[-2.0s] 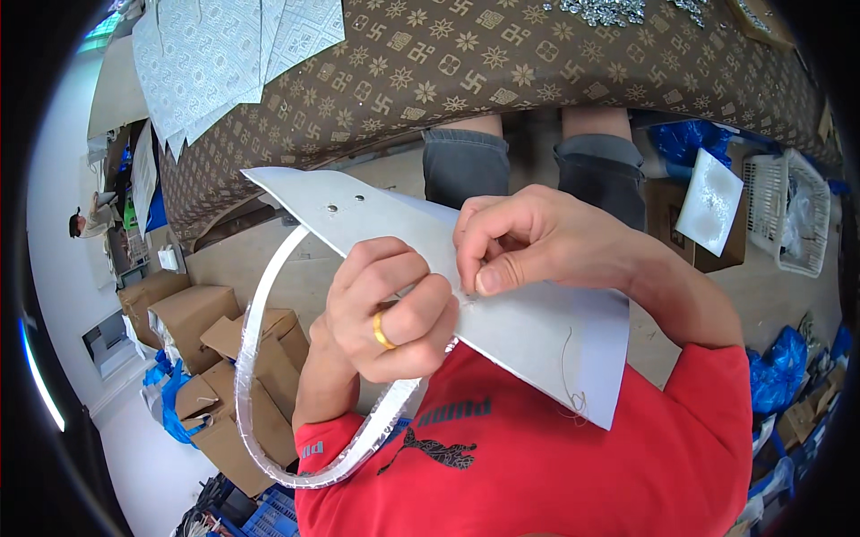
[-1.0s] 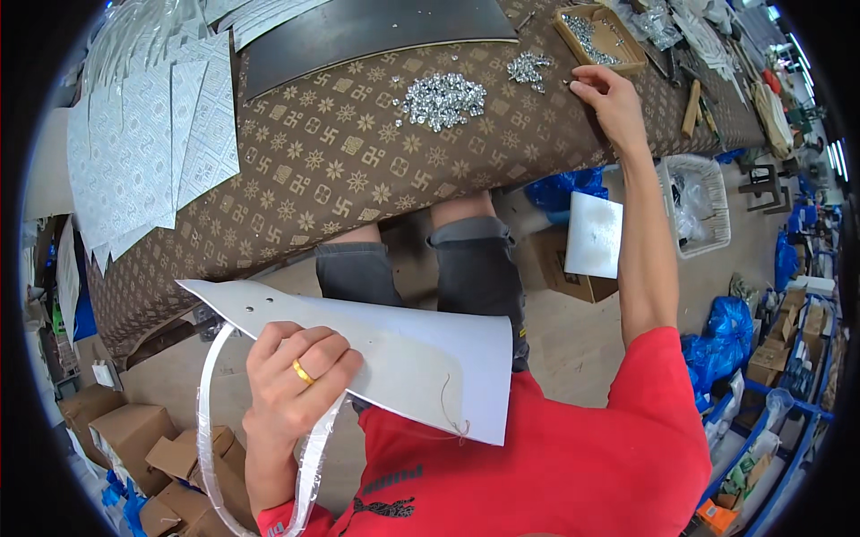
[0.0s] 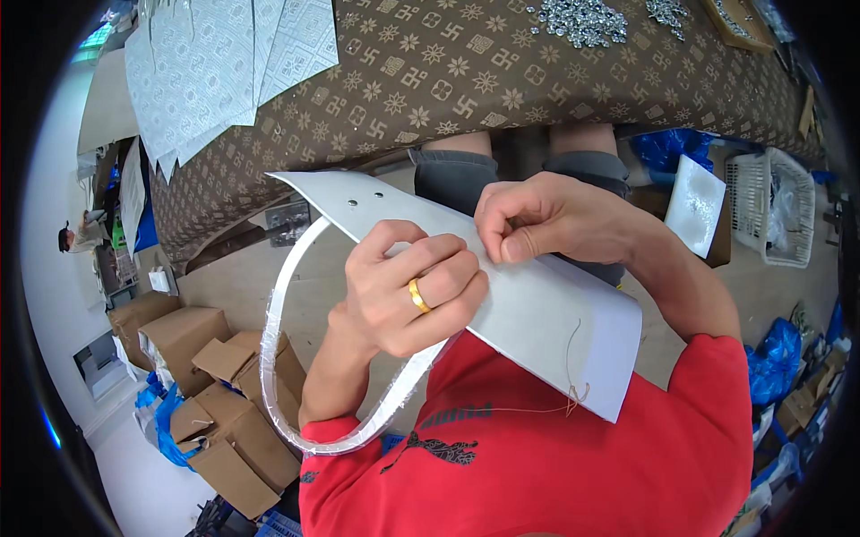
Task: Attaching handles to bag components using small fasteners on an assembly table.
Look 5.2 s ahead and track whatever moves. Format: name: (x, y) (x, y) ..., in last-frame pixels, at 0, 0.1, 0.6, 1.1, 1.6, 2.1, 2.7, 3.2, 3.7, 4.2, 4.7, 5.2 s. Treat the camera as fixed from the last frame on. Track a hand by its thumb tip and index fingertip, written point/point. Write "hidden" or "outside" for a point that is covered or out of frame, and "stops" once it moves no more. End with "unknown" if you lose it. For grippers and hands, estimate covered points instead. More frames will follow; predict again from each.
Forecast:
patterned bag panel with white handle: (504, 295) (504, 296) (508, 295) (196, 152) (414, 187) (442, 162) (448, 162) (449, 163) (485, 137) (482, 150) (445, 147) (388, 145)
loose brown thread: (574, 389) (573, 393) (591, 404) (461, 322) (345, 239) (279, 188) (303, 195) (307, 226) hidden hidden hidden hidden
small silver rivet cap: hidden hidden hidden (610, 25) (517, 92) (386, 213) (397, 215) (400, 206) (402, 198) (405, 189) (361, 198) (325, 206)
left hand: (466, 287)/(474, 275) (466, 289)/(474, 277) (458, 290)/(466, 285) (181, 313)/(177, 286) (360, 223)/(332, 202) (376, 234)/(349, 216) (394, 239)/(373, 248) (374, 230)/(351, 211) (394, 220)/(370, 210) (404, 212)/(384, 199) unknown
right hand: (496, 267)/(503, 262) (498, 267)/(505, 261) (507, 259)/(504, 232) (615, 22)/(620, 11) (576, 12)/(573, 14) (400, 217)/(391, 208) (406, 216)/(409, 198) (341, 237)/(328, 219) (295, 204)/(320, 192) (538, 180)/(687, 203) (713, 256)/(718, 240) (635, 29)/(635, 24)

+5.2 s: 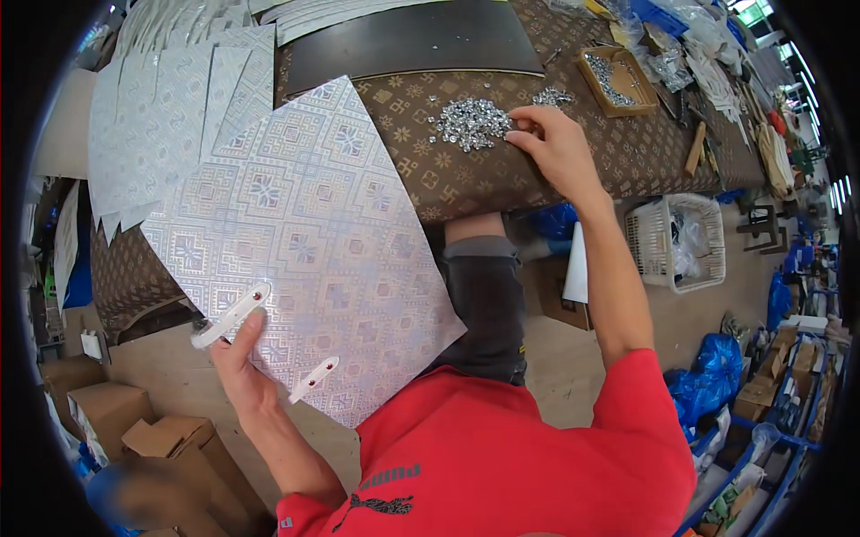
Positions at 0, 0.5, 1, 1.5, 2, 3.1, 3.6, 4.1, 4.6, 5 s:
patterned bag panel with white handle: (312, 244) (346, 249) (345, 223) (363, 209) (349, 229) outside stops
patterned bag panel with white handle: (150, 121) (150, 121) (150, 121) (150, 121) (150, 121) (141, 135) (145, 136) (181, 199) (331, 328) (299, 298)
small silver rivet cap: (257, 295) (280, 285) (281, 290) (281, 295) (282, 300) hidden hidden hidden hidden hidden
left hand: (257, 314)/(242, 286) (280, 307)/(263, 281) (286, 309)/(265, 297) (296, 318)/(281, 318) (278, 325)/(264, 308) (207, 166)/(184, 149) (196, 194)/(188, 184) (283, 320)/(291, 292) (216, 326)/(187, 293) (229, 317)/(211, 295)
right hand: (521, 125)/(522, 120) (528, 115)/(527, 110) (299, 309)/(291, 296) (297, 322)/(290, 307) (286, 307)/(284, 283) (417, 106)/(410, 107) (375, 199)/(364, 194) (331, 175)/(315, 173) (413, 287)/(373, 290) (571, 136)/(568, 128)

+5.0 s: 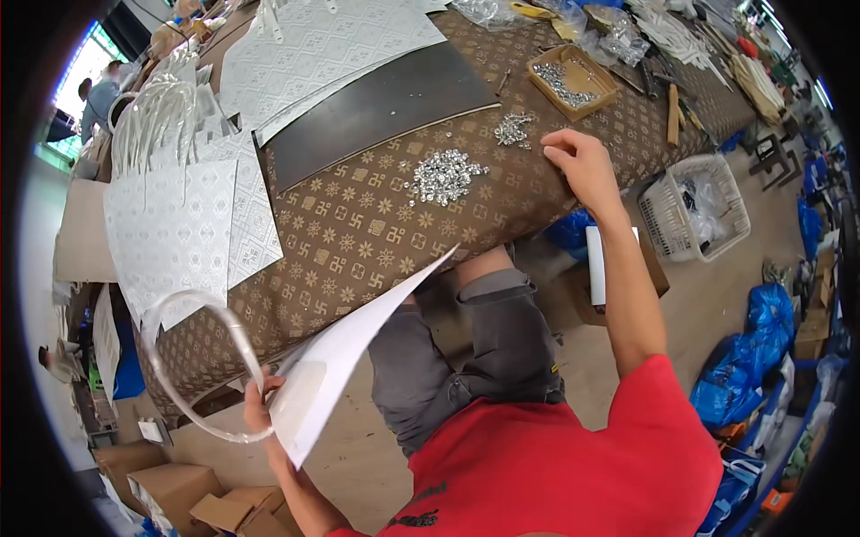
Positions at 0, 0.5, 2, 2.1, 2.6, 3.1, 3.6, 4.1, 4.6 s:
patterned bag panel with white handle: (336, 362) (402, 436) (435, 408) (439, 403) (440, 386) (450, 384) (436, 380) (435, 388) (425, 408)
left hand: (277, 389)/(257, 373) (265, 418)/(242, 413) (374, 412)/(362, 409) (373, 408)/(366, 404) (363, 387)/(365, 373) (365, 378)/(364, 363) (375, 369)/(374, 360) (378, 387)/(379, 374) (346, 432)/(333, 439)
right hand: (541, 154)/(536, 147) (544, 146)/(548, 146) (380, 392)/(376, 380) (381, 391)/(375, 374) (532, 148)/(535, 139) (531, 140)/(530, 140) (402, 341)/(401, 337) (396, 364)/(389, 351) (433, 201)/(433, 178)

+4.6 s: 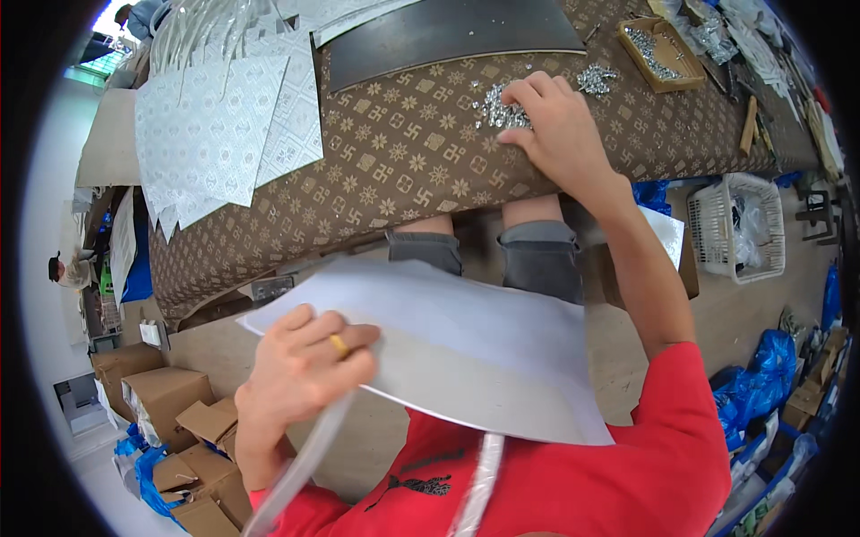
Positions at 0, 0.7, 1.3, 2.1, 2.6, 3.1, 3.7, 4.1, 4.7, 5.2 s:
patterned bag panel with white handle: (450, 352) (343, 240) (322, 246) (356, 228) (363, 217) (362, 209) (349, 201) (353, 196) (389, 224) (360, 208)
small silver rivet cap: hidden (432, 186) (345, 300) (343, 294) (352, 284) (356, 274) hidden hidden (351, 292) hidden
left hand: (355, 363)/(341, 369) (328, 302)/(301, 285) (341, 313)/(317, 298) (343, 308)/(320, 290) (350, 298)/(325, 278) (351, 291)/(329, 276) (363, 301)/(343, 297) (367, 299)/(348, 296) (338, 316)/(336, 303) (272, 266)/(288, 260)
right hand: (502, 131)/(508, 106) (439, 189)/(436, 178) (353, 302)/(348, 291) (486, 126)/(488, 110) (539, 91)/(540, 81) (465, 122)/(462, 119) (359, 302)/(357, 287) (362, 302)/(360, 286) (457, 141)/(460, 129) (581, 100)/(588, 96)

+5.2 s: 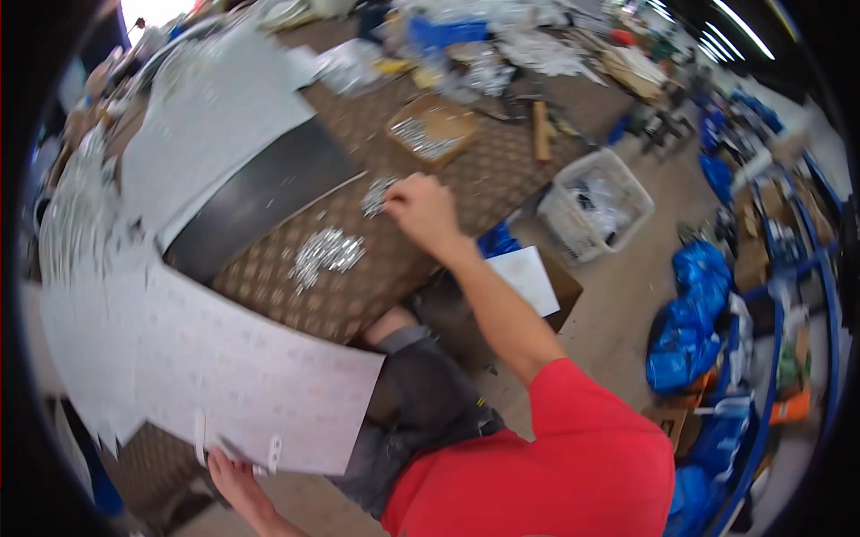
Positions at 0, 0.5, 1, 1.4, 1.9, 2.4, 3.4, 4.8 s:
patterned bag panel with white handle: (255, 376) (168, 435) (366, 493) (365, 471) (376, 469) (345, 426) (407, 441) (388, 461)
left hand: (209, 448)/(220, 438) (166, 523)/(160, 510) (311, 502)/(298, 481) (334, 484)/(323, 477) (342, 487)/(331, 477) (321, 447)/(313, 427) (348, 466)/(345, 444) (371, 477)/(371, 471)
right hand: (391, 205)/(395, 199) (416, 179)/(416, 173) (337, 332)/(330, 331) (336, 464)/(337, 461) (347, 467)/(343, 459) (368, 238)/(367, 225) (363, 385)/(356, 385) (391, 452)/(380, 435)

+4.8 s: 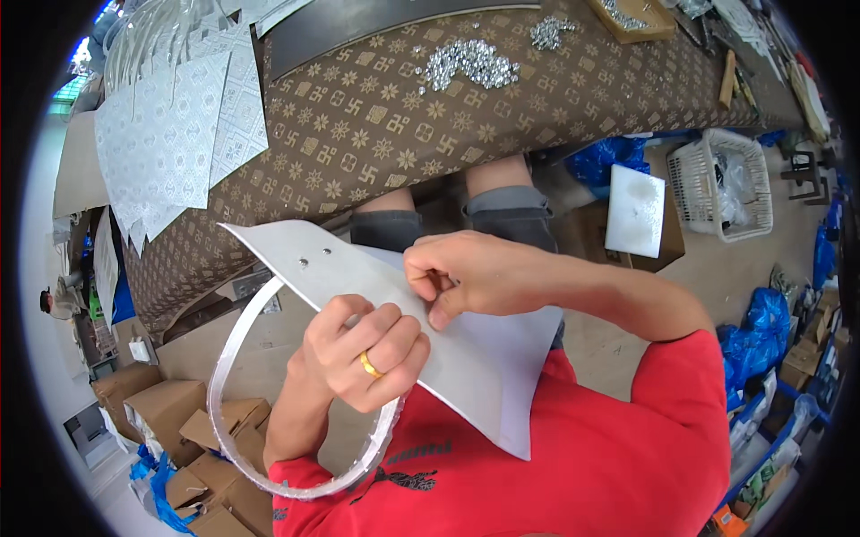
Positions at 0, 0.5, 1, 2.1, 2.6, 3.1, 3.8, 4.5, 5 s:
patterned bag panel with white handle: (437, 329) (285, 213) (310, 227) (285, 213) (290, 197) (289, 215) (294, 212) (269, 214) (271, 196)
small silver rivet cap: hidden hidden (338, 326) (315, 320) (321, 318) (327, 317) (331, 314) (320, 323) (318, 338)
small silver rivet cap: hidden hidden hidden (299, 252) (280, 259) (264, 266) (273, 245) hidden hidden
left hand: (408, 341)/(413, 335) (224, 312)/(193, 276) (269, 275)/(252, 250) (291, 275)/(272, 274) (300, 278)/(281, 279) (268, 276)/(251, 255) (272, 261)/(263, 243) (290, 281)/(269, 277) (291, 276)/(276, 278)
right hand: (443, 318)/(439, 294) (521, 70)/(517, 53) (529, 58)/(528, 57) (306, 258)/(301, 244) (307, 259)/(312, 240) (448, 93)/(450, 78) (538, 44)/(533, 36) (297, 283)/(276, 274) (299, 286)/(284, 266)

